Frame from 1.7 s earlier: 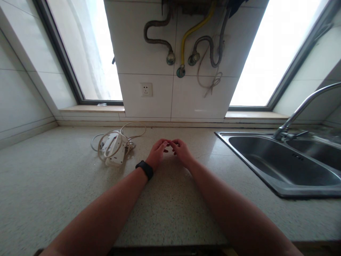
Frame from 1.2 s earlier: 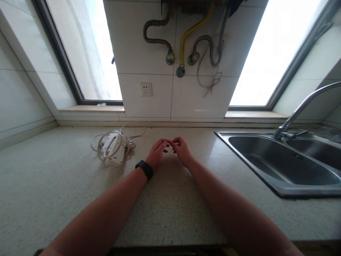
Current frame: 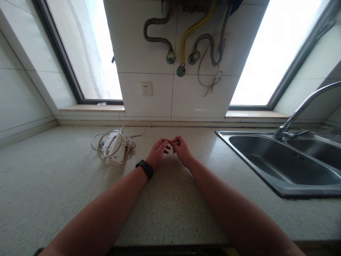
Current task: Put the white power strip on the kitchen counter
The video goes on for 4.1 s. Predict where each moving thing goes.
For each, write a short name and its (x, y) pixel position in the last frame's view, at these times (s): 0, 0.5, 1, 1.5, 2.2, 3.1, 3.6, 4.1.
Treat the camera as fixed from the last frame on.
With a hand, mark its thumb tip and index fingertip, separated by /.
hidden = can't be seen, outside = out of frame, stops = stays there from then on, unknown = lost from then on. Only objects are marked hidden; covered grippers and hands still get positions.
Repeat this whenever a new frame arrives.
left hand: (168, 142)/(171, 143) (168, 142)/(172, 143) (168, 142)/(172, 143) (168, 143)/(172, 143) (168, 143)/(172, 143) (164, 140)/(168, 138) (171, 145)/(170, 147) (170, 148)/(163, 157)
right hand: (170, 141)/(174, 142) (171, 140)/(175, 142) (172, 141)/(174, 142) (172, 141)/(174, 142) (171, 141)/(174, 142) (171, 143)/(173, 142) (172, 142)/(177, 152) (169, 148)/(177, 155)

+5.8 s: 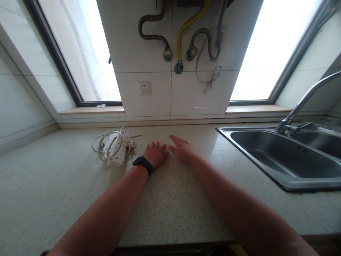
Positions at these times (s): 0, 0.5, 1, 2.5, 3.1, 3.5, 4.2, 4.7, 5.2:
left hand: (169, 153)/(168, 145) (178, 167)/(175, 156) (169, 172)/(167, 160) (167, 152)/(171, 147) (166, 153)/(170, 148) (167, 149)/(170, 148) (167, 144)/(162, 151) stops
right hand: (169, 146)/(168, 136) (157, 185)/(143, 161) (157, 179)/(147, 163) (173, 153)/(167, 144) (173, 153)/(167, 145) (174, 152)/(168, 145) (172, 151)/(167, 148) stops

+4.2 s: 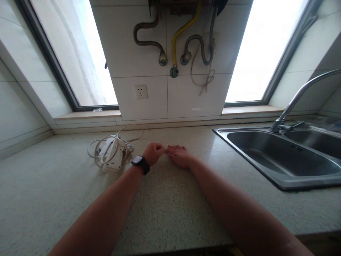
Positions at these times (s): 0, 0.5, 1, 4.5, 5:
right hand: (169, 154)/(164, 151) (169, 155)/(164, 151) (169, 156)/(164, 151) (170, 151)/(174, 154) (170, 149)/(175, 153)

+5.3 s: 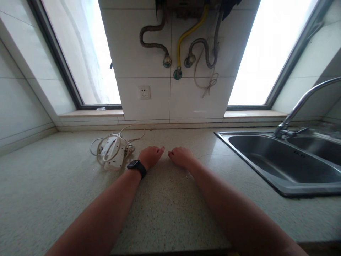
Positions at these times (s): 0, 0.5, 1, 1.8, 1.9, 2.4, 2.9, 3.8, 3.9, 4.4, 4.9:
right hand: (169, 152)/(174, 155) (170, 154)/(175, 157) (169, 153)/(174, 157) (170, 157)/(174, 158) (170, 157)/(174, 159) (172, 154)/(174, 156) (175, 155)/(174, 155) stops

